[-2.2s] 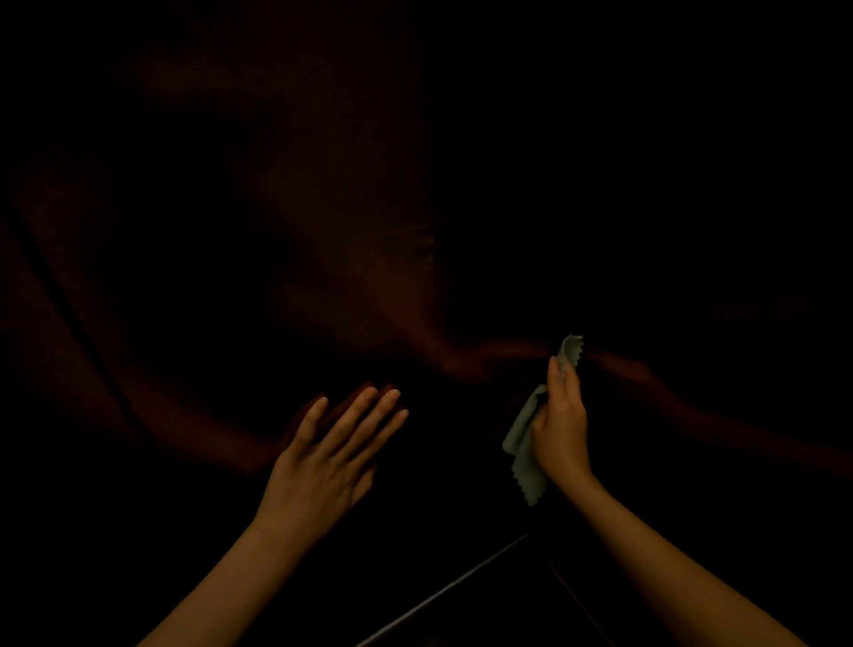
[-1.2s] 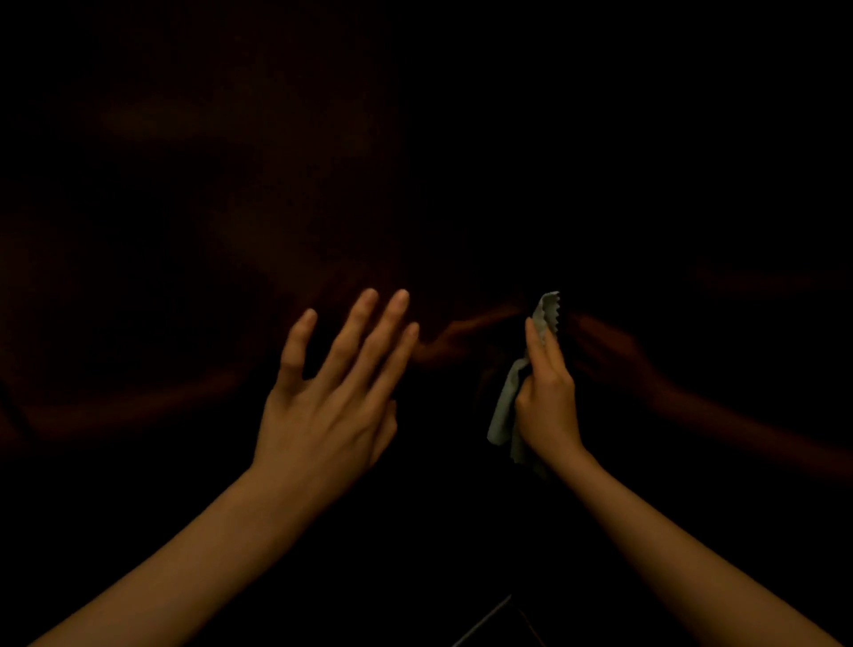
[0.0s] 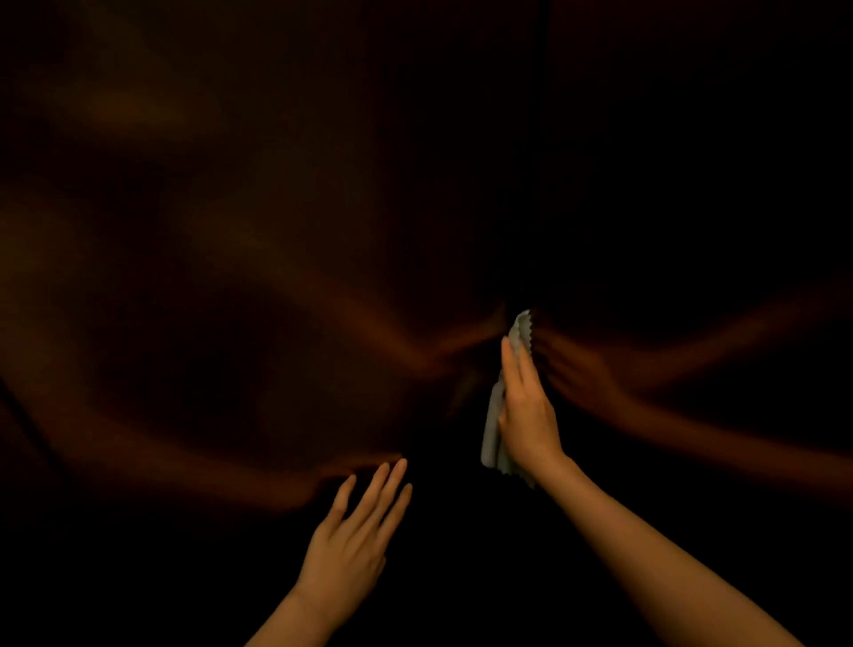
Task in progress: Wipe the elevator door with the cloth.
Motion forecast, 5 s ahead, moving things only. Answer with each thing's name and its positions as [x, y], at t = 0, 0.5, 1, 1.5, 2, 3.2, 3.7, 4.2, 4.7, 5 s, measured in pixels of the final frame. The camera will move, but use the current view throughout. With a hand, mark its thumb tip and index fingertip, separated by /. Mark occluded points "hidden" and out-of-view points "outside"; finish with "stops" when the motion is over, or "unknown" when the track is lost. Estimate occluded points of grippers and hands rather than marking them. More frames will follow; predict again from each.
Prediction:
light blue cleaning cloth: [505, 398] [501, 317] [507, 244] [505, 193] [524, 92] outside outside outside outside outside
left hand: [386, 550]/[398, 482] [385, 383]/[401, 322] [343, 320]/[376, 225] [317, 290]/[356, 186] [309, 281]/[345, 192] [312, 75]/[328, 8] [308, 24]/outside outside outside outside
right hand: [506, 396]/[510, 334] [514, 299]/[517, 231] [518, 218]/[517, 142] [519, 135]/[503, 116] [549, 7]/[543, 2] outside outside outside outside outside

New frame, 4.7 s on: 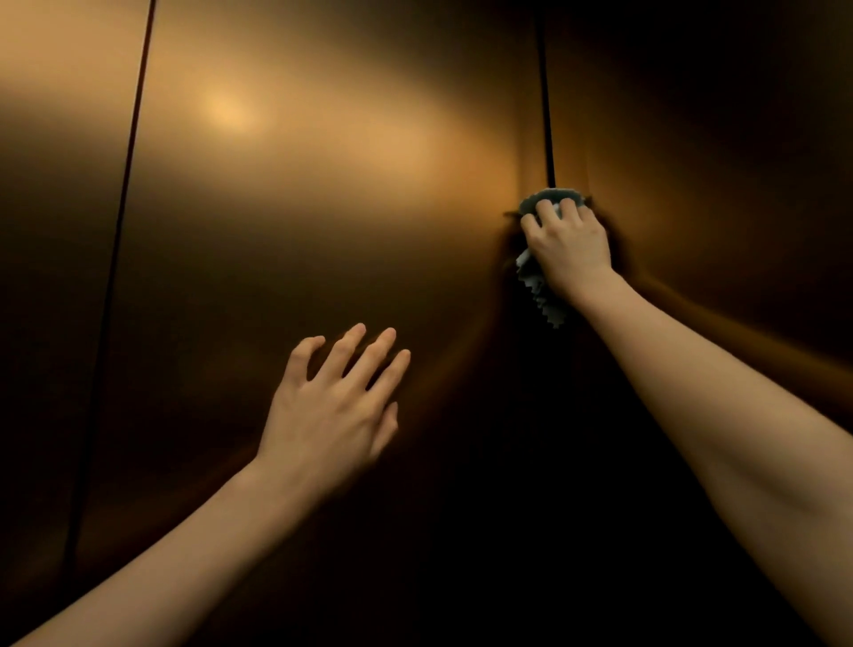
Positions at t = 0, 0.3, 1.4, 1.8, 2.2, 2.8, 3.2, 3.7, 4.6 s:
light blue cleaning cloth: [546, 251] [545, 256] [468, 206] [428, 189] [421, 181] [136, 151] [113, 346] [65, 607] [107, 634]
left hand: [390, 404]/[386, 359] [385, 392]/[386, 348] [331, 332]/[338, 301] [305, 338]/[316, 292] [281, 316]/[290, 284] outside outside outside outside/[4, 619]
right hand: [549, 238]/[541, 217] [552, 244]/[542, 224] [456, 208]/[472, 185] [425, 200]/[438, 147] [419, 179]/[422, 146] [125, 159]/[122, 111] [104, 382]/[117, 330] outside/[59, 612] outside/[138, 646]

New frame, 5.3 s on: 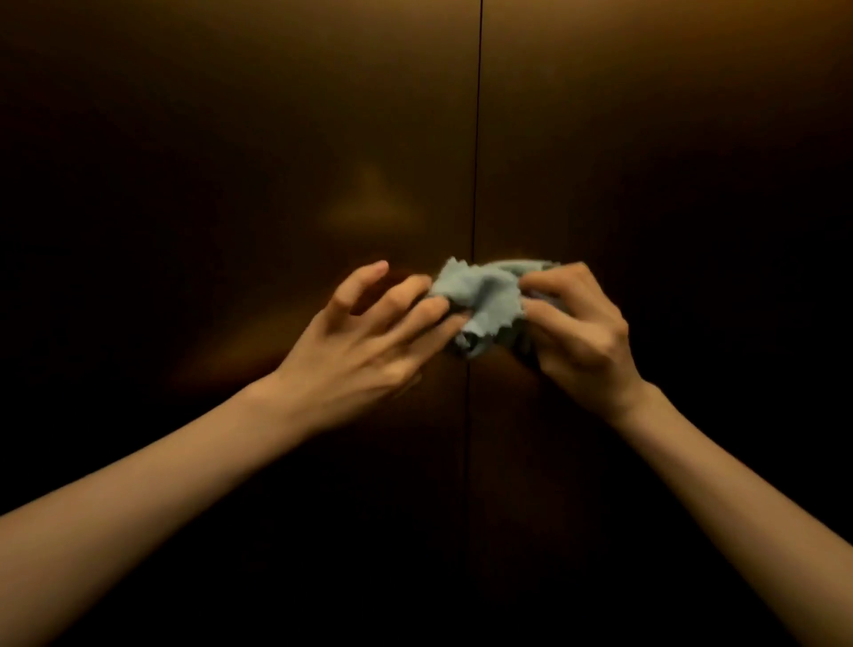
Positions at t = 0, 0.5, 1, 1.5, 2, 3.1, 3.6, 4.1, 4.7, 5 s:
light blue cleaning cloth: [485, 302] [488, 359] [483, 401] [484, 444] [478, 514] outside outside outside outside outside
left hand: [417, 338]/[451, 293] [437, 419]/[452, 359] [441, 449]/[457, 389] [441, 518]/[460, 445] [442, 597]/[458, 519] outside outside outside outside outside
right hand: [522, 301]/[515, 299] [520, 366]/[513, 373] [501, 429]/[496, 419] [511, 475]/[512, 469] [508, 543]/[509, 535] outside outside outside outside outside

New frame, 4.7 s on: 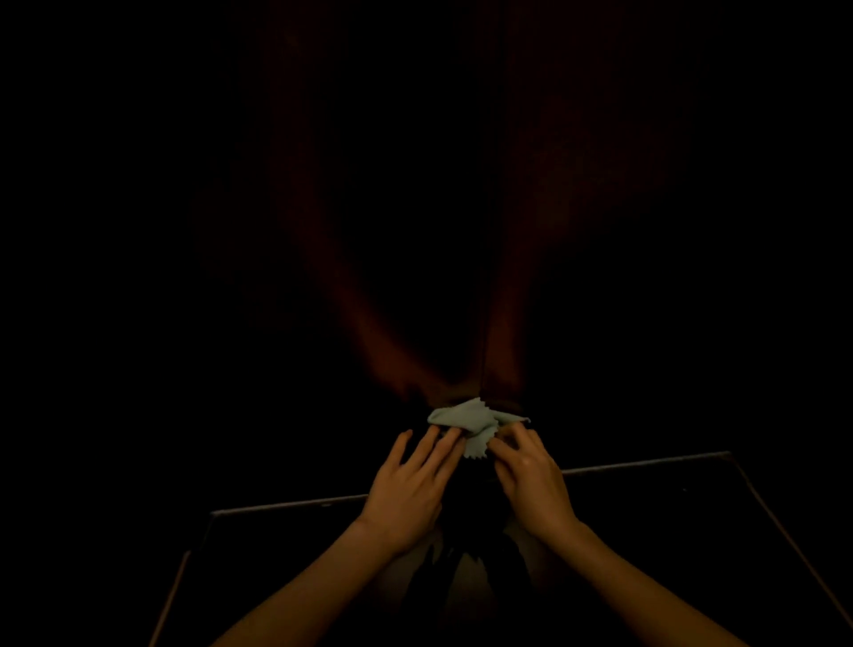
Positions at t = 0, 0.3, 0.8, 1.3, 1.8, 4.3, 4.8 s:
light blue cleaning cloth: [475, 423] [469, 451] [461, 473] [476, 479] [410, 498] [225, 501] [169, 462]
left hand: [434, 525]/[452, 445] [439, 539]/[445, 475] [444, 476]/[453, 473] [464, 471]/[467, 476] [386, 491]/[388, 494] [202, 491]/[214, 495] [156, 456]/[152, 450]
right hand: [493, 466]/[480, 449] [486, 476]/[472, 467] [482, 499]/[471, 485] [506, 483]/[504, 471] [490, 501]/[483, 485] [363, 497]/[348, 486] [331, 483]/[313, 479]

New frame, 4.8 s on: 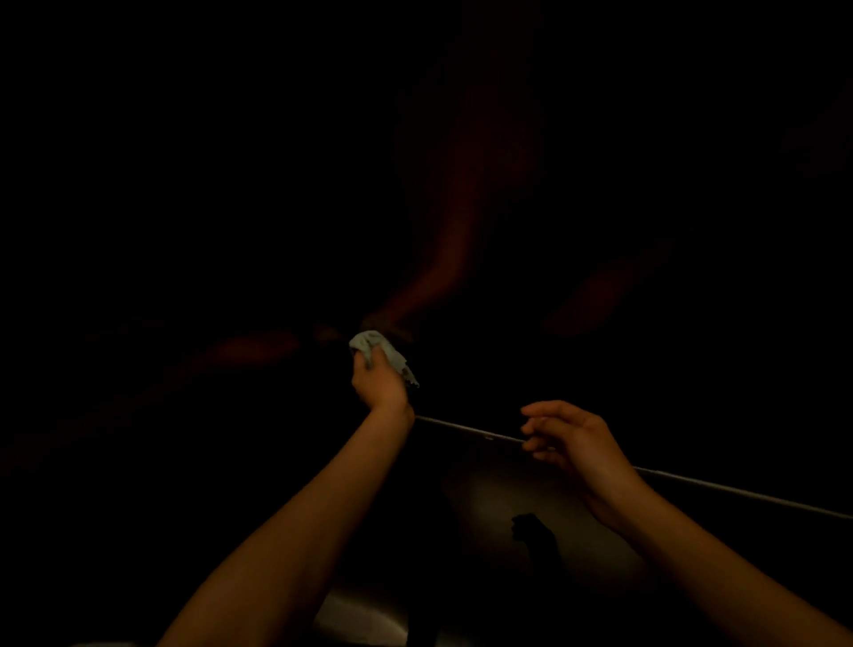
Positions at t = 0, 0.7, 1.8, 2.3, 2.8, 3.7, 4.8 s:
light blue cleaning cloth: [381, 355] [294, 179] hidden hidden hidden hidden hidden
left hand: [375, 348]/[368, 341] [318, 164]/[284, 146] unknown
right hand: [534, 422]/[520, 412] [496, 264]/[482, 254] unknown

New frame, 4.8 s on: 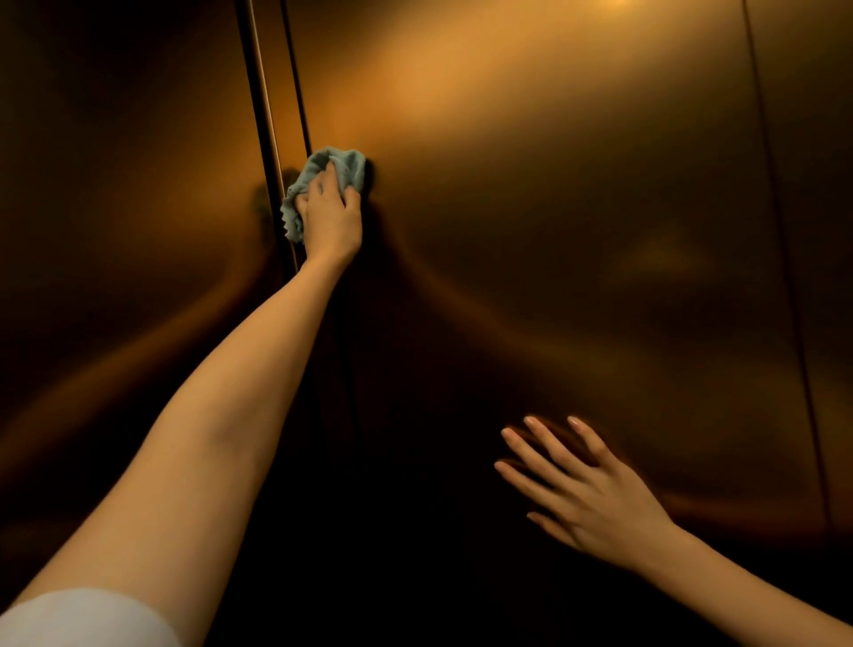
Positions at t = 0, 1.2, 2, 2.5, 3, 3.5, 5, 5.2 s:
light blue cleaning cloth: [324, 187] [304, 70] [303, 122] [326, 296] [357, 487] [370, 561] outside outside
left hand: [348, 185]/[330, 166] [316, 90]/[314, 63] [331, 155]/[324, 118] [332, 346]/[333, 337] [369, 524]/[372, 505] [390, 598]/[395, 572] outside outside
right hand: [530, 509]/[503, 452] [458, 219]/[430, 204] [457, 193]/[428, 188] [455, 337]/[439, 330] [485, 512]/[470, 512] [527, 621]/[514, 612] outside/[550, 639] outside

